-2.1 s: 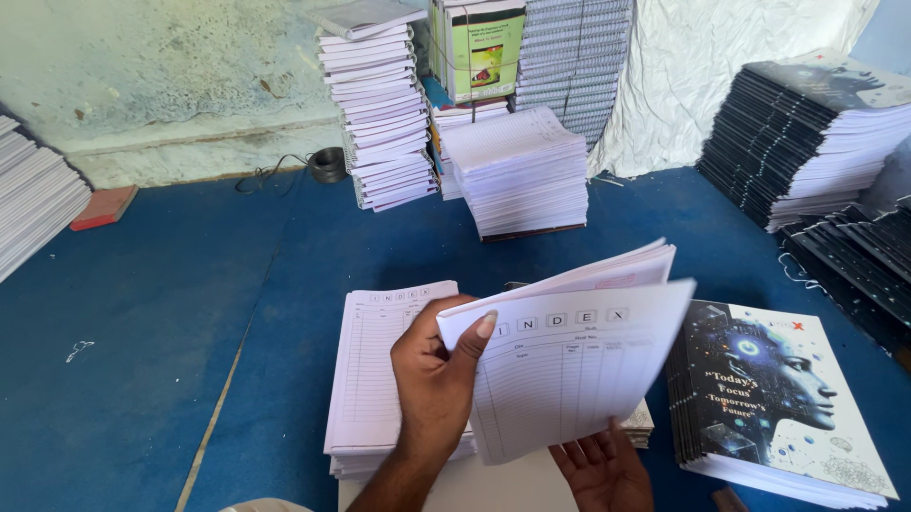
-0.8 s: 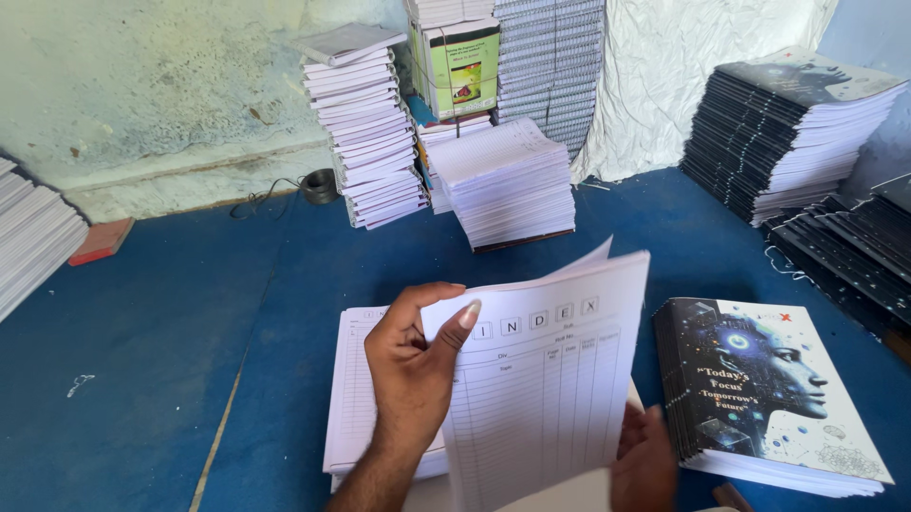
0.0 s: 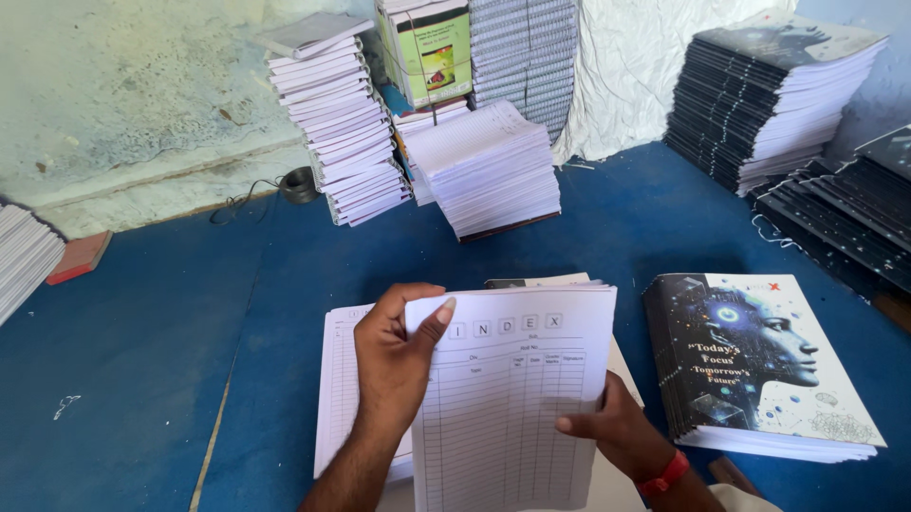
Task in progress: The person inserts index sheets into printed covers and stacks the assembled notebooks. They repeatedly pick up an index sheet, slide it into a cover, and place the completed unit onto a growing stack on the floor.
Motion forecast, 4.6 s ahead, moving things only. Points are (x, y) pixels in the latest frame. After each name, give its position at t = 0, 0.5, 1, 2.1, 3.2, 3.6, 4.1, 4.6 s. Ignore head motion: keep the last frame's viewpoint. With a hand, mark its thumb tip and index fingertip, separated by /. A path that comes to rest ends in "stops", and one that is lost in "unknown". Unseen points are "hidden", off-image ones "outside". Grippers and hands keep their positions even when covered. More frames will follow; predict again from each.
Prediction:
bundle of white index pages: (510, 398) (537, 395) (560, 379) (747, 342) (651, 348) (653, 389) (685, 261) (629, 296)
printed notebook cover with robot face: (548, 282) hidden hidden (565, 336) (556, 285) (639, 279) (625, 368) (590, 390)
left hand: (448, 309)/(445, 298) (472, 316)/(450, 287) (500, 352)/(495, 361) (582, 412)/(579, 391) (539, 292)/(548, 301) (596, 368)/(630, 336) (554, 379)/(552, 347) (488, 310)/(514, 302)
right hand: (562, 411)/(553, 375) (581, 384)/(572, 366) (603, 390)/(599, 365) (760, 348)/(740, 322) (690, 352)/(677, 332) (677, 360)/(668, 336) (692, 372)/(681, 348) (630, 412)/(628, 380)

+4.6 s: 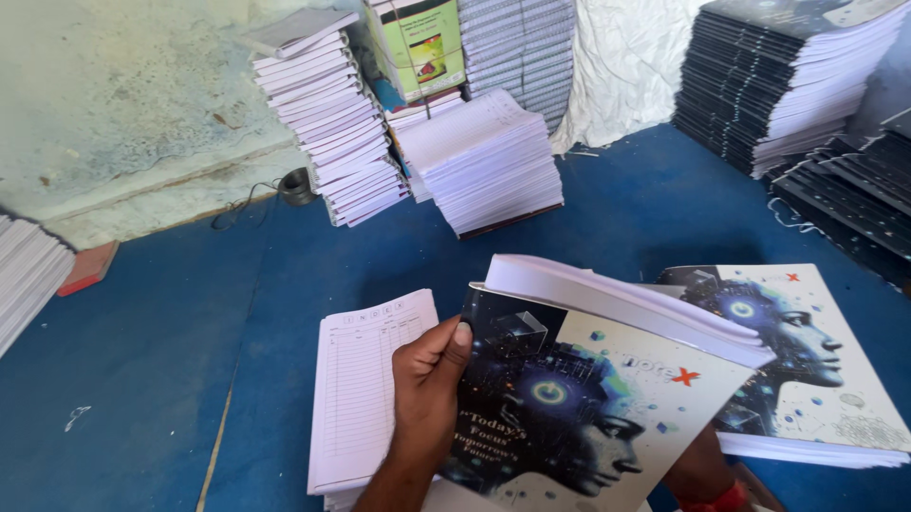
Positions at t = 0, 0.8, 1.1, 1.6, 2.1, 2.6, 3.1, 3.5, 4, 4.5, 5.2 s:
bundle of white index pages: (626, 303) (644, 327) (646, 331) (608, 308) hidden hidden hidden hidden hidden hidden hidden
printed notebook cover with robot face: (584, 405) (595, 407) (597, 419) (593, 415) (572, 410) (554, 401) (544, 406) (544, 408) (538, 395) (520, 384) (708, 319)
left hand: (466, 329)/(496, 317) (470, 334)/(494, 307) (476, 336)/(493, 307) (496, 336)/(510, 325) (477, 321)/(502, 337) (465, 321)/(485, 340) (470, 328)/(491, 343) (469, 329)/(489, 346) (485, 391)/(489, 396) (473, 379)/(480, 381) (479, 427)/(456, 381)
right hand: (634, 421)/(631, 387) (633, 414)/(625, 385) (634, 411)/(624, 387) (636, 409)/(623, 392) (669, 381)/(630, 382) (628, 389)/(635, 361) (622, 370)/(614, 359) (632, 365)/(628, 381) (623, 345)/(615, 347) (613, 376)/(616, 377) (801, 334)/(806, 332)

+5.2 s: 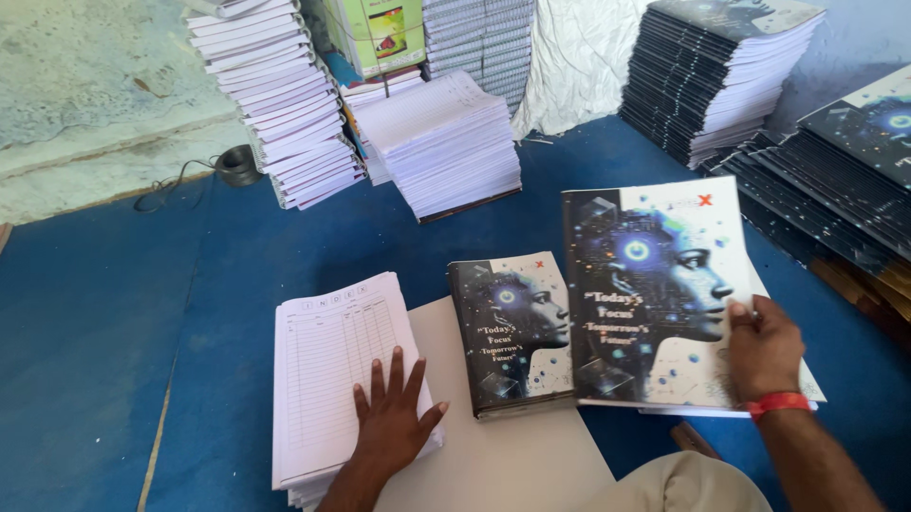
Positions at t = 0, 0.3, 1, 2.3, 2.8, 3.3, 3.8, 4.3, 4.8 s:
printed notebook cover with robot face: (659, 292) (723, 297) (703, 328) (718, 321) (724, 316) stops
bundle of white index pages: (349, 373) (349, 373) (349, 373) (349, 373) (349, 373) (349, 373) (348, 371) (368, 368) (397, 371)
left hand: (443, 404)/(419, 360) (441, 408)/(422, 359) (440, 411)/(420, 365) (423, 393)/(407, 360) (302, 389)/(284, 381) (307, 388)/(275, 376) (327, 381)/(274, 362) (330, 379)/(303, 366) (367, 391)/(362, 370)
right hand: (734, 304)/(738, 303) (802, 310)/(814, 304) (774, 325)/(783, 324) (687, 351)/(698, 319) (567, 401)/(573, 371) (563, 411)/(563, 386) (560, 412)/(559, 389) (555, 409)/(553, 386) (543, 388)/(543, 371)

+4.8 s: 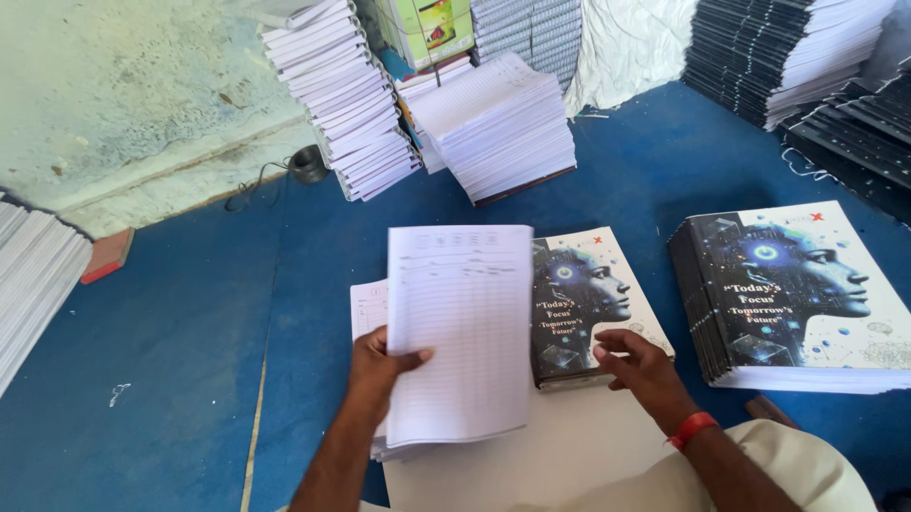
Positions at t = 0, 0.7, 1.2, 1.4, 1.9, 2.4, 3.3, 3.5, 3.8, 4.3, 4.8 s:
bundle of white index pages: (458, 331) (581, 345) (616, 333) (643, 312) (630, 296) (603, 352) (588, 368) (588, 369) (587, 367) (586, 368) (579, 368)
left hand: (430, 356)/(425, 337) (529, 373)/(525, 351) (538, 323)/(520, 338) (537, 286)/(541, 306) (560, 228)/(563, 195) (522, 328)/(520, 302) (516, 364)/(515, 334) (515, 361)/(515, 332) (514, 360)/(515, 332) (513, 358)/(516, 334) (525, 387)/(486, 325)
right hand: (599, 355)/(598, 340) (618, 369)/(613, 327) (661, 331)/(651, 317) (691, 315)/(682, 297) (660, 328)/(655, 302) (640, 370)/(637, 337) (627, 386)/(618, 357) stops

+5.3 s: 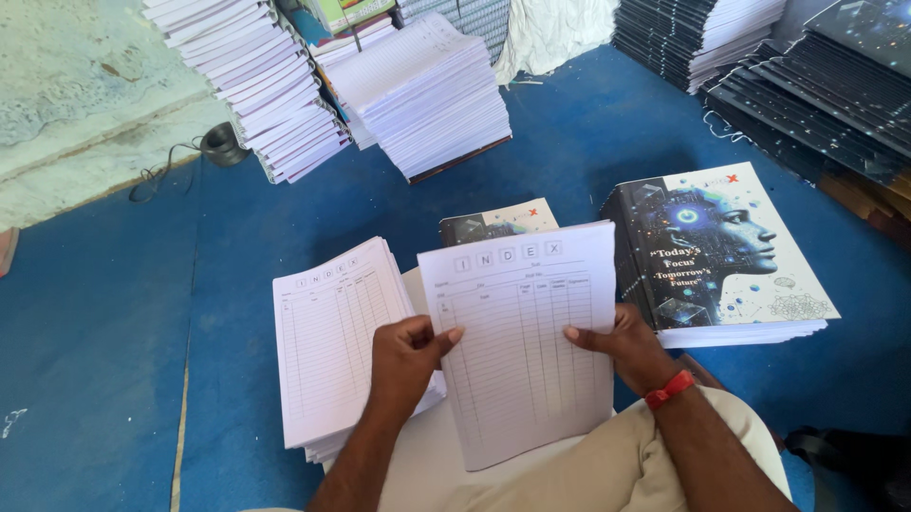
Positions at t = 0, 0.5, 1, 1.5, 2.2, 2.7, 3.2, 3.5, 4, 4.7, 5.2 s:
bundle of white index pages: (527, 341) (533, 318) (563, 303) (634, 276) (578, 280) (635, 175) (626, 184) (632, 208) (626, 216) (627, 224) (599, 208)
printed notebook cover with robot face: (498, 225) (498, 225) (498, 225) (600, 184) (542, 174) (686, 199) (706, 234) (712, 232) (717, 153) (698, 137) (699, 163)
left hand: (458, 336)/(454, 341) (464, 270)/(469, 281) (543, 330)/(534, 331) (556, 330)/(548, 311) (474, 232)/(483, 244) (536, 376)/(548, 359) (507, 274)/(491, 244) (494, 242)/(497, 226) (476, 241)/(478, 229) (477, 245)/(479, 229) (502, 242)/(476, 174)
right hand: (568, 336)/(560, 322) (582, 305)/(575, 281) (618, 285)/(606, 265) (658, 275)/(637, 258) (624, 279)/(610, 261) (642, 276)/(621, 262) (639, 283)/(617, 265) (643, 293)/(617, 266) (643, 309)/(618, 285) (642, 313)/(615, 292) (640, 307)/(610, 297)

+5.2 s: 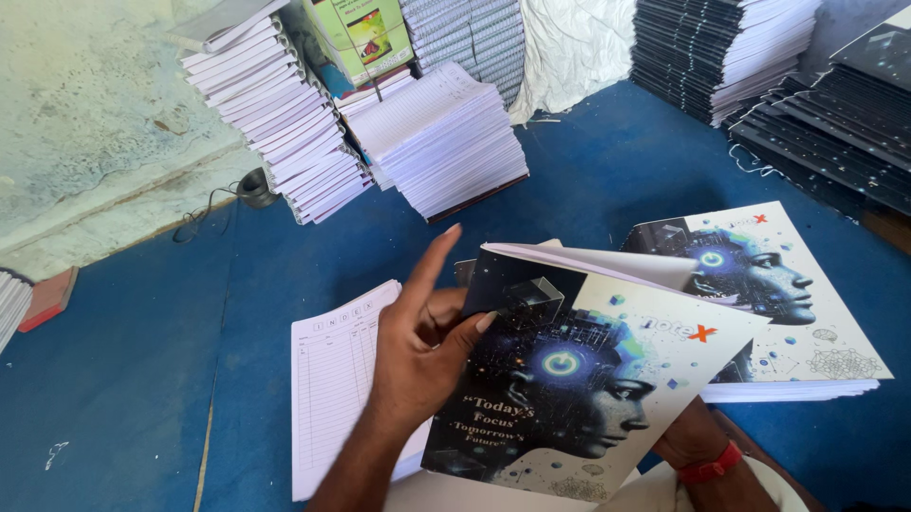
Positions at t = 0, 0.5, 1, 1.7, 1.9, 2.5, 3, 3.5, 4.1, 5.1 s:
printed notebook cover with robot face: (576, 373) (565, 374) (550, 367) (528, 369) (532, 364) (541, 371) (578, 342) (746, 279) (741, 291) (740, 289)
left hand: (489, 314)/(462, 246) (506, 308)/(509, 297) (484, 301)/(486, 291) (469, 307)/(469, 300) (468, 313)/(469, 307) (407, 398)/(397, 374) (442, 454)/(419, 387) (436, 459)/(425, 381) (433, 434)/(425, 389) (434, 458)/(424, 394)
right hand: (652, 365)/(620, 351) (636, 367)/(607, 347) (646, 350)/(630, 318) (599, 354)/(592, 341) (606, 349)/(607, 340) (613, 348)/(614, 346) (647, 324)/(645, 322) (819, 254)/(825, 253) (805, 267)/(812, 270) (793, 262)/(815, 257)

